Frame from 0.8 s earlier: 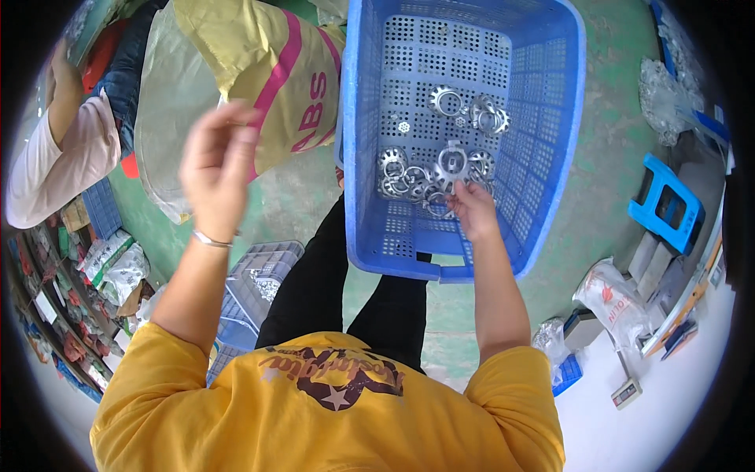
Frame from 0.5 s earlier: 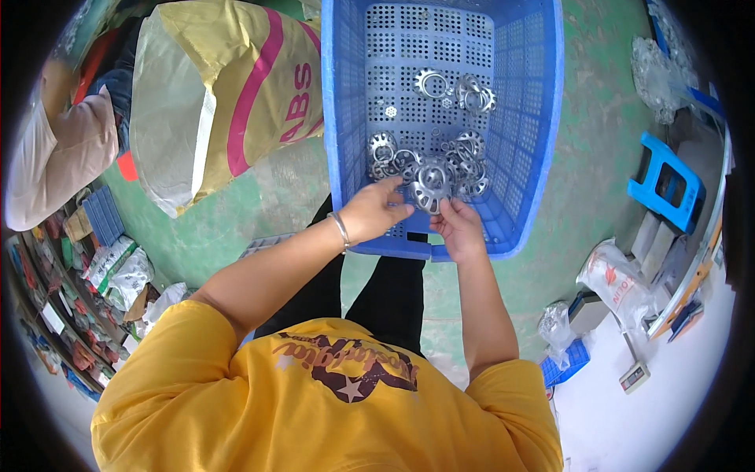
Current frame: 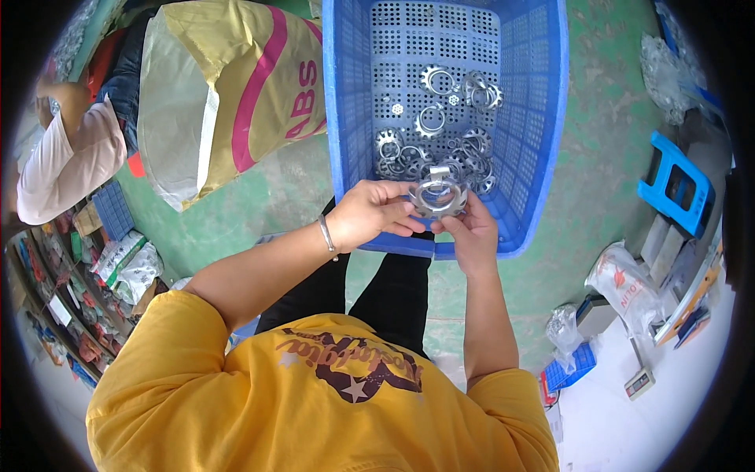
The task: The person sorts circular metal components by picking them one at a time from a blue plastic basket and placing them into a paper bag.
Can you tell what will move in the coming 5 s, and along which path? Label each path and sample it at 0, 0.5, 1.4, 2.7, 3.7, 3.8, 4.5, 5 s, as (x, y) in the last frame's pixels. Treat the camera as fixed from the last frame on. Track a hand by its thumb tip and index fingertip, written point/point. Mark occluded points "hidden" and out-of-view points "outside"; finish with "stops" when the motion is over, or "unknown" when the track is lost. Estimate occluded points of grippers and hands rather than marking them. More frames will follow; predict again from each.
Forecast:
silver slotted metal ring: (439, 195) (404, 202) hidden hidden hidden hidden hidden hidden
silver slotted metal ring: (431, 119) (431, 119) (427, 131) (163, 99) hidden hidden hidden hidden
silver slotted metal ring: hidden hidden hidden (479, 177) (409, 193) (409, 198) (250, 138) hidden
left hand: (412, 205)/(425, 191) (387, 188)/(402, 169) (204, 126)/(210, 115) (150, 127)/(139, 102) (392, 186)/(414, 184) (396, 205)/(415, 186) (232, 145)/(235, 136) (184, 138)/(186, 127)
right hand: (443, 216)/(451, 185) (430, 218)/(437, 181) (421, 138)/(431, 135) (472, 181)/(481, 164) (450, 199)/(446, 177) (465, 185)/(452, 171) (415, 201)/(423, 178) (478, 149)/(489, 129)

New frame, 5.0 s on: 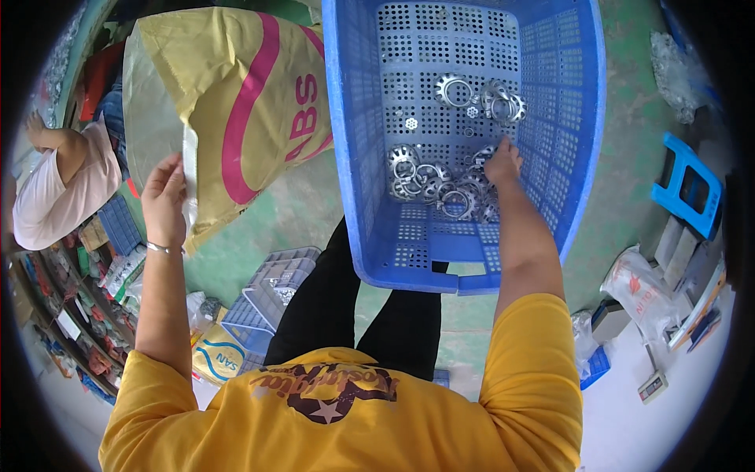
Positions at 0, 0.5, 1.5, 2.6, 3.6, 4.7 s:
silver slotted metal ring: (487, 162) (430, 221) (378, 267) hidden hidden hidden
silver slotted metal ring: hidden hidden (503, 203) (462, 232) hidden hidden
silver slotted metal ring: (455, 203) (455, 203) (455, 203) hidden (464, 192) (438, 274)
silver slotted metal ring: hidden (448, 152) (443, 137) stops
left hand: (177, 168)/(179, 156) (419, 230)/(424, 225) (367, 271)/(367, 226) (394, 211)/(424, 237) (196, 164)/(196, 150) (398, 284)/(424, 206)
right hand: (497, 164)/(508, 141) (445, 234)/(457, 210) (450, 255)/(441, 227) (476, 251)/(473, 213) (476, 198)/(488, 182) (465, 246)/(451, 227)

